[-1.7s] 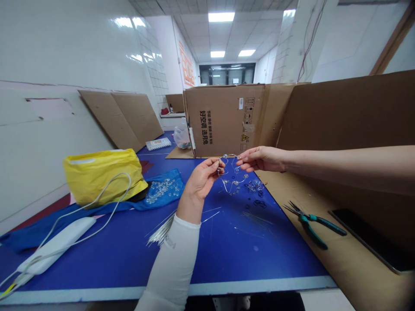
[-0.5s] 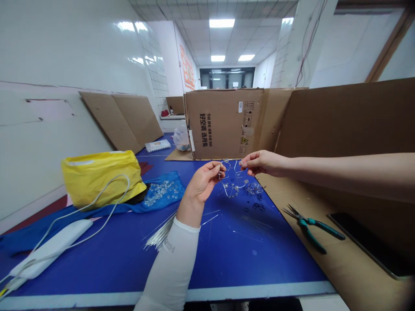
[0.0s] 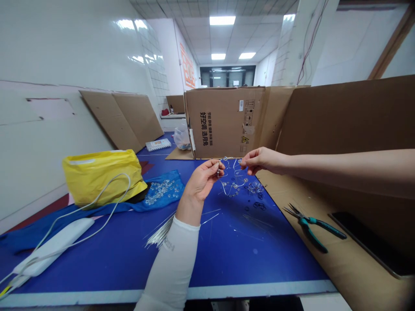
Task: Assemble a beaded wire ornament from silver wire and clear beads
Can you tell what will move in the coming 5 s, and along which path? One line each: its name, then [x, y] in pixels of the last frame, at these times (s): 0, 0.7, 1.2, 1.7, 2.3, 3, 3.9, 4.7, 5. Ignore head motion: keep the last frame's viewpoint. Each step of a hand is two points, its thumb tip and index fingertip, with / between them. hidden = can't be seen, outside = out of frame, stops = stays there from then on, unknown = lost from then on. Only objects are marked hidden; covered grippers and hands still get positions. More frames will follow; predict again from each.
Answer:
right hand: [239, 167]/[242, 166] [237, 167]/[244, 166] [240, 167]/[242, 168] [239, 167]/[242, 169] [238, 167]/[242, 169] [241, 165]/[238, 164] [240, 161]/[233, 163] [232, 156]/[232, 161] [236, 161]/[234, 159]

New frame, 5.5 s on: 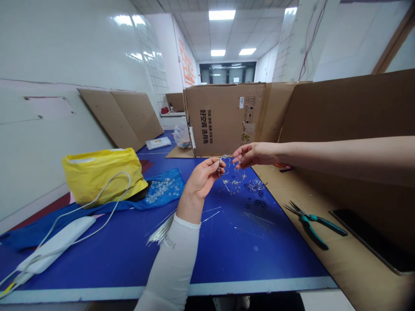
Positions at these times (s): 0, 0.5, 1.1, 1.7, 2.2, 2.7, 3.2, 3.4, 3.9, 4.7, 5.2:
right hand: [239, 163]/[234, 158] [238, 155]/[234, 150] [237, 152]/[237, 153] [234, 150]/[236, 153] [234, 150]/[235, 153] [232, 152]/[233, 153] [230, 156]/[232, 156] [233, 156]/[234, 157] [241, 156]/[240, 158] [233, 154]/[234, 156] [233, 152]/[235, 153]

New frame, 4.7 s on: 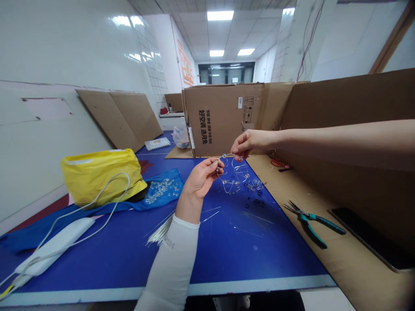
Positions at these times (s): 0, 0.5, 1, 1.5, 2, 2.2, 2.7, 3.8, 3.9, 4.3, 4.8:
right hand: [232, 154]/[233, 156] [231, 152]/[234, 153] [232, 155]/[234, 153] [234, 156]/[235, 155] [228, 154]/[229, 160] [228, 154]/[231, 160] [232, 153]/[231, 157] [238, 159]/[237, 158] [238, 159]/[237, 159] [239, 160]/[238, 160] [243, 159]/[240, 161]

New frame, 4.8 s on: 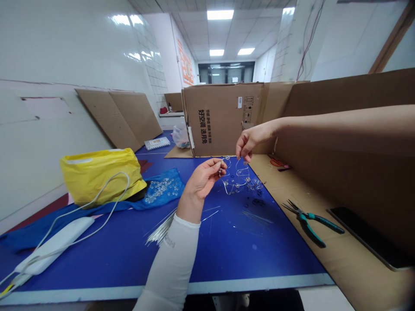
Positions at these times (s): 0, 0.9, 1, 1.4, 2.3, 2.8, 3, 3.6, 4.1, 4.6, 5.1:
right hand: [242, 159]/[239, 160] [232, 158]/[228, 161] [228, 160]/[226, 163] [234, 162]/[232, 164] [240, 161]/[239, 163] [239, 160]/[241, 162] [238, 159]/[241, 162] [240, 159]/[241, 161] [239, 162]/[240, 165] [239, 159]/[241, 162] [238, 161]/[241, 162]

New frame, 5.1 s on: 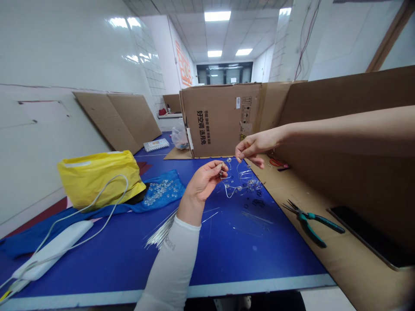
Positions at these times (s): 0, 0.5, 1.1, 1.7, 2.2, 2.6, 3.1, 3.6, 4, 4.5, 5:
silver wire ornament with clear beads: [235, 177] [234, 176] [234, 176] [232, 175] [231, 175] [231, 173] [231, 170] [226, 165] [219, 157] [209, 150] [217, 148]
left hand: [226, 166]/[224, 166] [224, 165]/[223, 166] [224, 165]/[222, 166] [221, 164]/[220, 165] [221, 164]/[220, 165] [221, 164]/[220, 165] [221, 163]/[219, 164] [213, 159]/[211, 160] [202, 153]/[199, 155] [197, 152]/[193, 152] [205, 154]/[201, 153]
right hand: [237, 162]/[240, 163] [228, 159]/[226, 159] [237, 161]/[238, 164] [235, 158]/[236, 159] [240, 161]/[237, 164] [236, 156]/[239, 167] [233, 155]/[234, 166] [241, 165]/[235, 163] [240, 171]/[225, 166] [225, 158]/[223, 157] [232, 150]/[236, 150]

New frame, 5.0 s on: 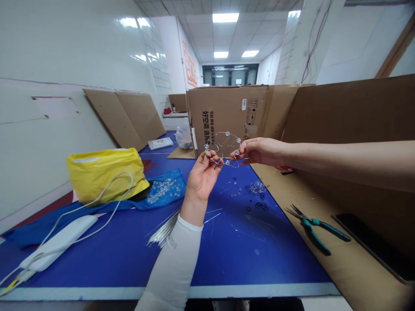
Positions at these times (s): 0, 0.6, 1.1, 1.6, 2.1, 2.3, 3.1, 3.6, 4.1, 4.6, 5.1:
right hand: [238, 152]/[242, 152] [238, 155]/[236, 152] [227, 160]/[228, 161] [236, 165]/[233, 158] [234, 168]/[233, 160] [234, 169]/[234, 161] [227, 167]/[226, 162] [228, 167]/[228, 161] [228, 169]/[227, 161] [229, 168]/[229, 161] [228, 169]/[225, 160]

